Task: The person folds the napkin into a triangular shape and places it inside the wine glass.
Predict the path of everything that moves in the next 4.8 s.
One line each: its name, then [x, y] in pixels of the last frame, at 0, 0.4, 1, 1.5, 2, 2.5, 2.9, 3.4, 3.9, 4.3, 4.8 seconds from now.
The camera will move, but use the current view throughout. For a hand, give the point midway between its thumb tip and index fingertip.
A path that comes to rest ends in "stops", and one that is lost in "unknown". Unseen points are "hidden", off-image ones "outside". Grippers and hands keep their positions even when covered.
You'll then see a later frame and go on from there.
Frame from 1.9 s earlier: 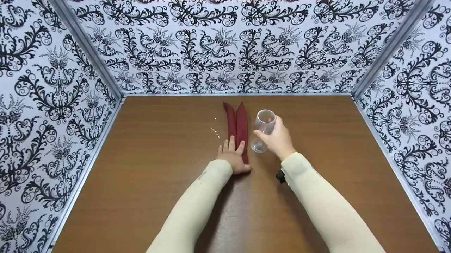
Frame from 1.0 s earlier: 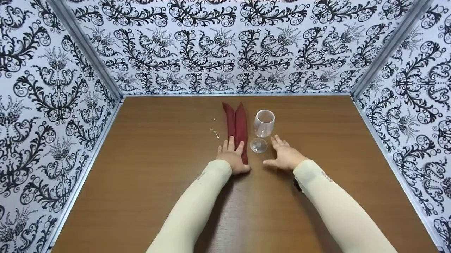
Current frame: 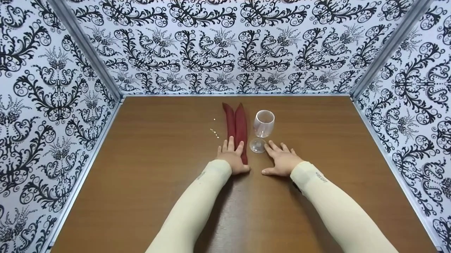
dark red cloth napkin: [237, 134] [237, 134] [237, 134] [237, 134] [235, 135] [235, 134] [233, 135] [229, 134] [227, 135] stops

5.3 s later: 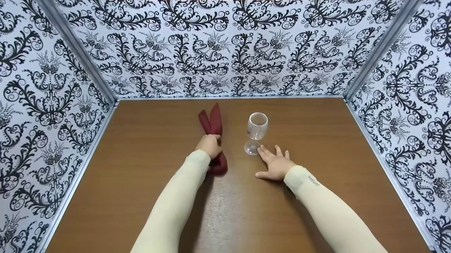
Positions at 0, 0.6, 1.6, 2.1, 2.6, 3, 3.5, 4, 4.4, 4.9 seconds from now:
dark red cloth napkin: [214, 134] [210, 126] [205, 118] [199, 114] [195, 109] [196, 102] [205, 92] [218, 89] [224, 88] [234, 90]
left hand: [223, 144] [221, 133] [219, 124] [216, 118] [212, 111] [212, 103] [223, 94] [237, 93] [245, 95] [253, 98]

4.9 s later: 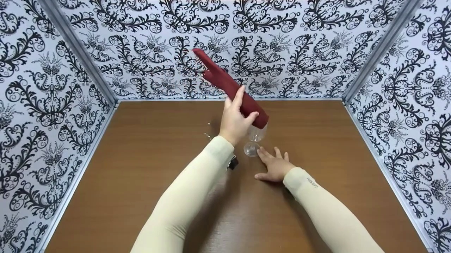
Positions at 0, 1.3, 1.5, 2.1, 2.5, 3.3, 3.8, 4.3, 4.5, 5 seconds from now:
dark red cloth napkin: [234, 91] [233, 93] [233, 94] [234, 92] [235, 93] [239, 92] [240, 93] [241, 93] stops
left hand: [252, 100] [261, 107] [260, 107] [262, 108] [260, 108] [262, 109] stops

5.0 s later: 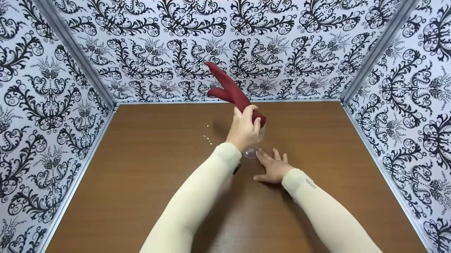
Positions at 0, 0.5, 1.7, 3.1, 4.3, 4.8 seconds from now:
dark red cloth napkin: [239, 99] [240, 102] [239, 103] [242, 103] [245, 107] [247, 107]

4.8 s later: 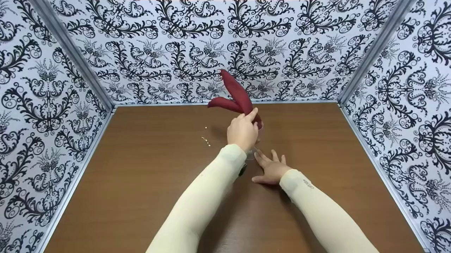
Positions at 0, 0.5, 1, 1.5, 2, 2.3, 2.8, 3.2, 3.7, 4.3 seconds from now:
left hand: [259, 117] [258, 117] [258, 117] [258, 117] [258, 117] [258, 117] [259, 117] [258, 117] [254, 116] [233, 126]

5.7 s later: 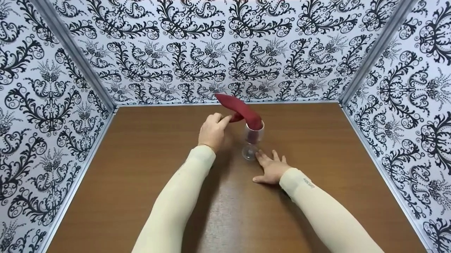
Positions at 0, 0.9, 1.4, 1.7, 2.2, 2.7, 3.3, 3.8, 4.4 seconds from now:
dark red cloth napkin: [247, 117] [245, 118] [245, 118] [246, 119] [247, 119] [247, 119] [249, 118] [255, 123] [259, 123]
right hand: [256, 168] [243, 126] [245, 126] [245, 123] [240, 119] [243, 114] [248, 113] [258, 108] [272, 111]

